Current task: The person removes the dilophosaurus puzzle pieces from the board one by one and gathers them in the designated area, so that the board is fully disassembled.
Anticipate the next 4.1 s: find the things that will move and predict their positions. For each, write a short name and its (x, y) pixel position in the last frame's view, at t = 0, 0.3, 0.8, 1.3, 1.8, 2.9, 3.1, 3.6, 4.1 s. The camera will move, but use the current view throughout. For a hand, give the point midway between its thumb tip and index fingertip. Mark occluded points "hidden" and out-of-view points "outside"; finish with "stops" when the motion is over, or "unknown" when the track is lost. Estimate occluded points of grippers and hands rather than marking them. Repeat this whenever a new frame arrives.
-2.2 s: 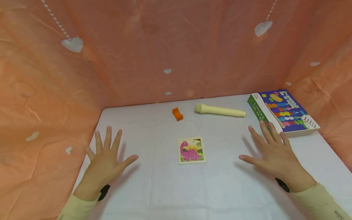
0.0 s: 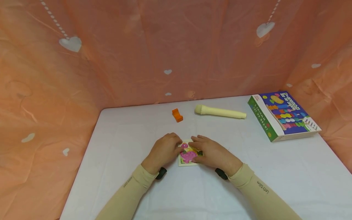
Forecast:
puzzle piece with pink dinosaur head: (184, 146) (184, 146) (184, 146) (185, 145) (185, 145) (135, 141) (133, 142) stops
left hand: (181, 147) (181, 147) (181, 148) (181, 146) (182, 143) (132, 138) (130, 140) (128, 141) (133, 140)

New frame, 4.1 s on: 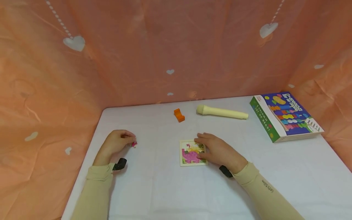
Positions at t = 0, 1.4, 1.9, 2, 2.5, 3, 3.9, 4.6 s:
pale puzzle piece with pink tip: (192, 145) (192, 145) (194, 145) (193, 144) (192, 143) (193, 143) (178, 140) (147, 137)
left hand: (135, 139) (188, 148) (187, 148) (188, 148) (188, 144) (189, 144) (172, 139) (141, 137)

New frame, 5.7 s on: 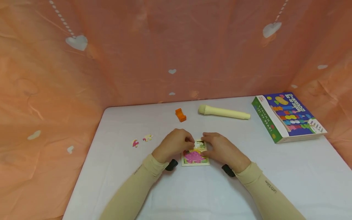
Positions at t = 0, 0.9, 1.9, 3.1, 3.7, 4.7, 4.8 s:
puzzle piece with dark green corner: (201, 144) (201, 144) (202, 145) (193, 143) (160, 135) hidden hidden
left hand: (191, 146) (197, 147) (196, 146) (188, 145) (156, 138) (169, 145) (175, 148)

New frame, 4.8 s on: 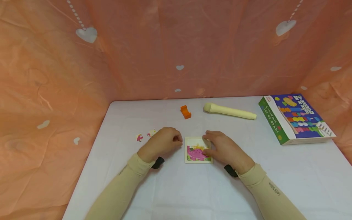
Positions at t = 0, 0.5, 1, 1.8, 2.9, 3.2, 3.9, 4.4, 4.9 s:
pink and green puzzle piece: (190, 150) (190, 150) (192, 150) (192, 149) (192, 149) (192, 149) (191, 149) (176, 146) (146, 147)
left hand: (179, 145) (189, 150) (189, 150) (189, 150) (189, 147) (189, 147) (189, 147) (172, 143) (142, 146)
right hand: (201, 146) (197, 152) stops

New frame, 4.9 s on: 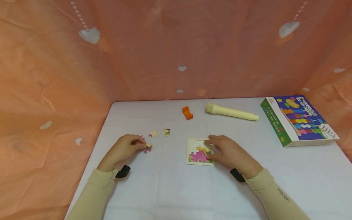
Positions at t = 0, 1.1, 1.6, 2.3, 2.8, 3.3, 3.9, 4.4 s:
pink and yellow puzzle piece: (200, 152) (200, 152) (200, 152) (201, 150) (202, 150) (201, 150) (195, 149) (160, 146)
left hand: (144, 147) (165, 141) (199, 150) (199, 150) (199, 148) (198, 146) (192, 144) (156, 141)

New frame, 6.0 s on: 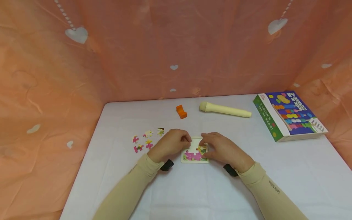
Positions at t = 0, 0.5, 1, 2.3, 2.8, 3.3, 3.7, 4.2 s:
green and yellow puzzle piece: (202, 150) (202, 150) (203, 149) (203, 150) (202, 150) (202, 150) (196, 148) (168, 142)
left hand: (188, 144) (199, 148) (200, 150) (199, 146) (200, 145) (199, 145) (194, 144) (165, 139)

